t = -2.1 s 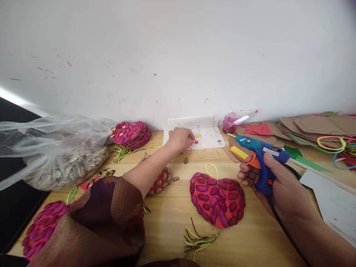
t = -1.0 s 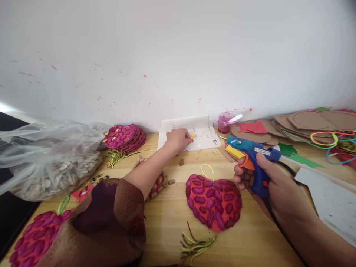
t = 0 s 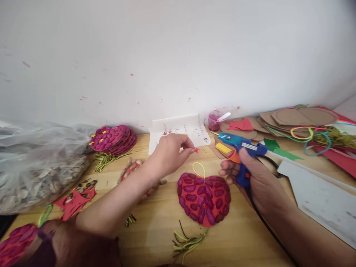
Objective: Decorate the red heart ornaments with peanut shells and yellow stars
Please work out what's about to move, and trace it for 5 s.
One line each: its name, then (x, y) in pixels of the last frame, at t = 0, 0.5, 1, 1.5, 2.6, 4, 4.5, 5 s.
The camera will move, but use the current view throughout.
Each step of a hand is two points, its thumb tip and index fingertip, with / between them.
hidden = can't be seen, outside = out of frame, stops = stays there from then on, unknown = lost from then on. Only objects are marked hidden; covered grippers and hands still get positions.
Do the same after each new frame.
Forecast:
blue hot glue gun: (241, 149) (235, 152) (234, 155) (229, 157) (223, 161) (221, 180) (221, 180) (218, 179)
small red star: (197, 151) (214, 169) (214, 172) (211, 179) hidden (184, 224) stops
left hand: (191, 149)/(192, 151) (210, 168)/(209, 171) (213, 175)/(213, 175) (211, 180)/(207, 182) (174, 195)/(176, 198) (180, 222)/(182, 227) unknown
right hand: (237, 148)/(228, 155) (218, 166)/(219, 159) (217, 169)/(219, 161) (212, 174)/(216, 168) (210, 173)/(212, 175) (216, 195)/(223, 201) (215, 196)/(225, 204) (214, 193)/(233, 211)

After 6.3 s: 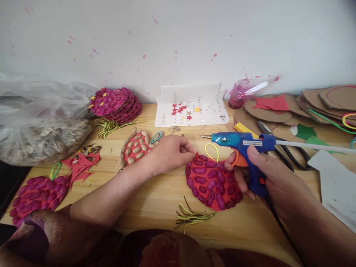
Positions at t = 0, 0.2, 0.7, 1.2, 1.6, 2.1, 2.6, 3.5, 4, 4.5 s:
blue hot glue gun: (249, 148) (249, 148) (249, 149) (250, 146) (250, 146) (249, 146) (249, 146) (249, 146) (253, 143) (258, 143)
left hand: (193, 157)/(193, 158) (193, 157)/(193, 159) (192, 157)/(191, 158) (182, 162)/(197, 162) (183, 163)/(199, 159) (184, 163)/(198, 160) (183, 164)/(193, 166) (182, 163)/(194, 165) (182, 163)/(195, 165) (177, 128)/(172, 131)
right hand: (247, 146)/(230, 166) (246, 146)/(231, 166) (245, 146)/(230, 166) (247, 145)/(233, 164) (247, 143)/(233, 164) (246, 143)/(233, 163) (246, 144)/(232, 162) (246, 143)/(232, 165) (250, 142)/(234, 162) (255, 142)/(239, 160)

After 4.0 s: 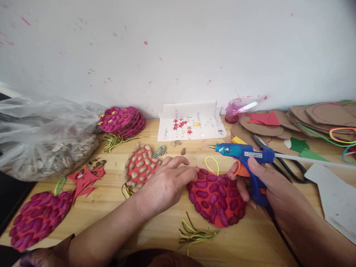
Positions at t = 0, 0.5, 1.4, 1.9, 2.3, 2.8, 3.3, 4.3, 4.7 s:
blue hot glue gun: (249, 157) (253, 157) (257, 155) (258, 154) (261, 153) stops
small yellow star: hidden hidden hidden (199, 127) (201, 144) (202, 146) (203, 147) hidden hidden
left hand: (184, 176)/(197, 179) (179, 143)/(174, 145) (196, 126)/(196, 123) (196, 128)/(197, 127) (196, 142)/(204, 143) (195, 144)/(198, 142) (195, 143)/(200, 144) (199, 148)/(201, 149) (198, 144)/(200, 146)
right hand: (246, 157)/(234, 176) (250, 157)/(238, 174) (253, 154)/(239, 169) (254, 153)/(240, 171) (256, 151)/(242, 170) (256, 151)/(245, 171) (257, 153)/(243, 170) (257, 153)/(242, 171) (258, 153)/(247, 177)

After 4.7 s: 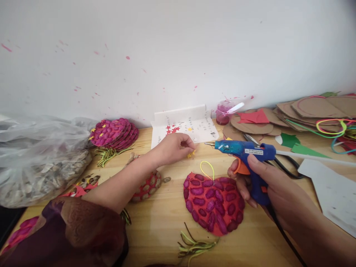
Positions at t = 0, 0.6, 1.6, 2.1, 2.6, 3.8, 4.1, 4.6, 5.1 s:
small yellow star: hidden hidden (198, 147) (218, 162) (225, 174) (225, 177) (226, 178) (226, 178) (227, 175)
left hand: (191, 149)/(193, 151) (199, 147)/(196, 146) (197, 149)/(200, 140) (216, 165)/(216, 154) (228, 179)/(229, 166) (227, 181)/(230, 166) (229, 184)/(233, 168) (229, 184)/(230, 168) (231, 187)/(230, 171)
right hand: (247, 155)/(240, 180) (246, 154)/(238, 174) (247, 154)/(236, 171) (237, 162)/(236, 158) (233, 171)/(231, 160) (231, 177)/(231, 163) (230, 176)/(231, 163) (231, 177)/(231, 164) (229, 174)/(231, 160)

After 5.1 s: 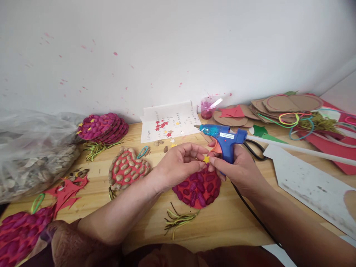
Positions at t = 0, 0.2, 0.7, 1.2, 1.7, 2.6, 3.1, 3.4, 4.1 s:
small yellow star: (206, 159) (206, 158) (206, 159) (206, 160) (202, 171) stops
small yellow star: hidden hidden hidden hidden (207, 158) (182, 138) (188, 143) stops
left hand: (207, 166)/(208, 154) (210, 165)/(209, 155) (208, 164)/(207, 154) (208, 164)/(206, 157) (207, 160)/(205, 158) (178, 139)/(178, 141) (171, 147)/(172, 147) (172, 147)/(169, 152) (169, 147)/(172, 146)

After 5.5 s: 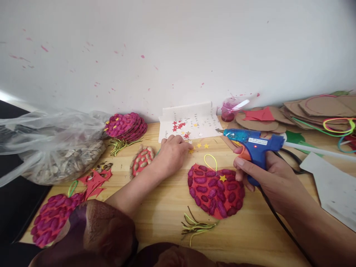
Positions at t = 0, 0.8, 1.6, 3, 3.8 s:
blue hot glue gun: (254, 145) (254, 145) (261, 143) (237, 174) (233, 188)
small yellow star: (223, 178) (223, 178) (224, 179) (185, 176) (187, 176)
left hand: (185, 148)/(192, 149) (188, 153)/(193, 154) (220, 178)/(219, 177) (185, 170)/(185, 174) (184, 172)/(184, 176)
right hand: (234, 157)/(237, 156) (234, 157)/(237, 157) (240, 158)/(240, 149) (225, 191)/(241, 204) (225, 206)/(221, 208)

